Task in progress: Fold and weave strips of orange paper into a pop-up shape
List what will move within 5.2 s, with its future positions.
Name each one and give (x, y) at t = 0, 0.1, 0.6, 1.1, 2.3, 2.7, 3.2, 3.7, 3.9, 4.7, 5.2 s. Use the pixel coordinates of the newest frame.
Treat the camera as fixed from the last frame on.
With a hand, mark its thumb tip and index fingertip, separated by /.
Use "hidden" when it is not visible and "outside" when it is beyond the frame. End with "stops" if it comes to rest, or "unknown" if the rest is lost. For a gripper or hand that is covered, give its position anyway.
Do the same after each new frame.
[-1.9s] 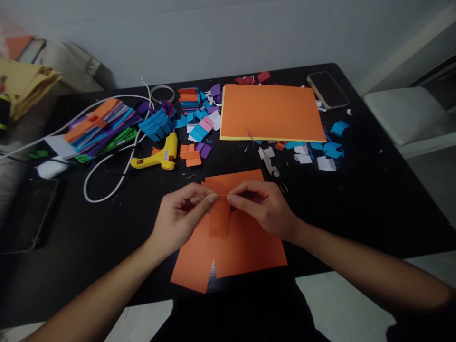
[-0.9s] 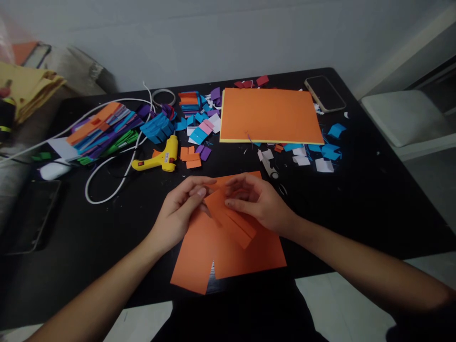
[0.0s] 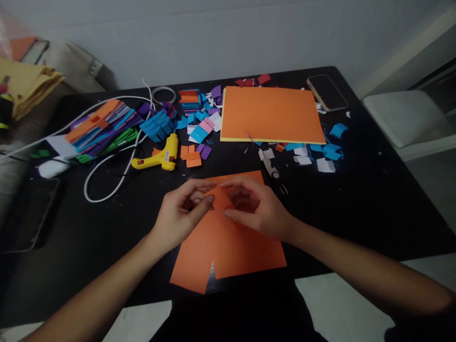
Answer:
folded orange paper strip: (222, 203) (221, 203) (221, 203) (226, 208) (216, 221) (222, 222) (231, 224) (231, 223) (236, 220) (233, 228) (225, 230)
left hand: (216, 198)/(215, 188) (217, 198)/(214, 187) (217, 201)/(215, 188) (215, 199)/(216, 194) (216, 203)/(216, 198) (219, 204)/(219, 199) (221, 209)/(221, 205) (221, 209)/(222, 205) (221, 211)/(221, 209) (221, 209)/(221, 208) (216, 207)/(219, 205)
right hand: (225, 212)/(221, 189) (223, 217)/(219, 190) (232, 203)/(223, 193) (230, 197)/(226, 193) (224, 213)/(220, 204) (224, 208)/(222, 204) (224, 208)/(222, 203) (226, 209)/(224, 208) (226, 208)/(224, 206) (229, 212)/(220, 210) (227, 212)/(228, 212)

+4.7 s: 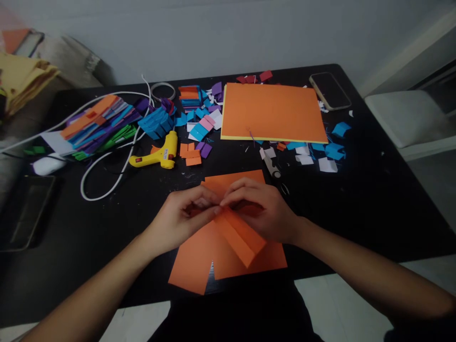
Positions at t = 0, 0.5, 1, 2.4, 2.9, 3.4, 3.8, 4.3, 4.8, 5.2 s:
left hand: (221, 209)/(221, 208) (216, 206)/(219, 205) (219, 215)/(220, 210) (221, 207)/(221, 208) (218, 206)/(220, 210) (222, 210)/(223, 214) (223, 211)/(224, 213) (223, 210)/(226, 211) (223, 209)/(225, 214) (225, 213)/(226, 219)

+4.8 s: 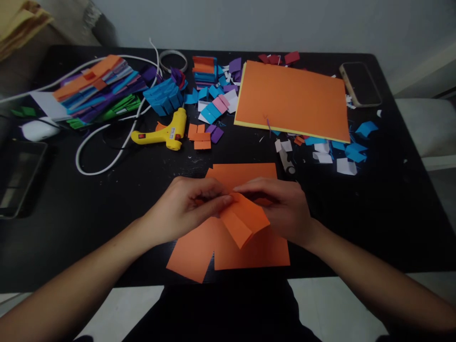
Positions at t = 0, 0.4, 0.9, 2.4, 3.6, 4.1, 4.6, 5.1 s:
folded orange paper strip: (241, 216) (239, 217) (240, 222) (241, 226) (226, 223) (235, 221) (233, 221) (234, 213)
left hand: (232, 200)/(232, 204) (233, 204)/(233, 210) (234, 205)/(233, 209) (231, 200)/(230, 207) (227, 197)/(224, 204) (226, 194)/(225, 203) (222, 196)/(220, 204) (221, 197)/(220, 202)
right hand: (239, 203)/(234, 195) (237, 207)/(233, 200) (238, 206)/(231, 202) (238, 202)/(236, 201) (235, 204)/(234, 196) (234, 211)/(234, 191) (233, 217)/(234, 195) (236, 200)/(233, 193)

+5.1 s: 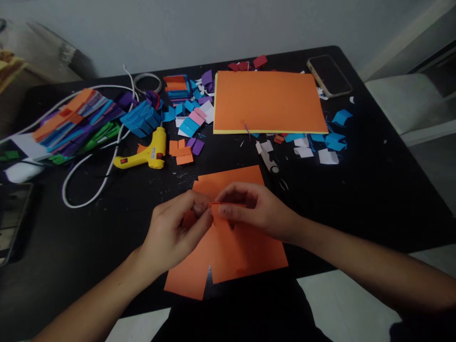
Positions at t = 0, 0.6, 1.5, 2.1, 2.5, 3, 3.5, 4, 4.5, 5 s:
folded orange paper strip: (221, 224) (229, 201) (229, 209) (216, 214) (222, 218) (222, 216) (224, 208) (219, 214) (216, 215) (215, 216)
left hand: (208, 209)/(207, 215) (213, 205)/(205, 215) (213, 209)/(210, 217) (206, 200)/(208, 207) (210, 206)/(213, 207) (214, 208)/(218, 206) (221, 212)/(220, 207) (215, 208)/(217, 201) stops
right hand: (217, 212)/(217, 204) (220, 204)/(231, 177) (235, 212)/(220, 208) (227, 252)/(209, 207) (225, 210)/(221, 203) (219, 215)/(220, 200) (221, 212)/(225, 197) (222, 201)/(218, 196) stops

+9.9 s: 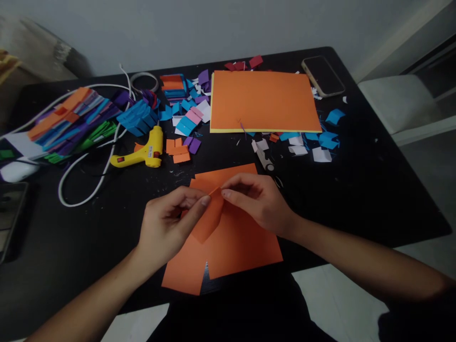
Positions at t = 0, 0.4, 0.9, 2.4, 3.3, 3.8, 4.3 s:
folded orange paper strip: (210, 211) (210, 211) (212, 209) (210, 209) (206, 207) (222, 212) (225, 214)
left hand: (206, 200)/(208, 203) (206, 198)/(207, 204) (209, 200)/(211, 204) (208, 198)/(208, 202) (191, 185)/(204, 188) (213, 209)/(219, 203) (209, 208)/(217, 205)
right hand: (221, 194)/(221, 195) (222, 194)/(219, 192) (219, 196)/(220, 195) (221, 195)/(218, 194) (222, 195)/(215, 178) (217, 204)/(212, 187) (218, 212)/(217, 196)

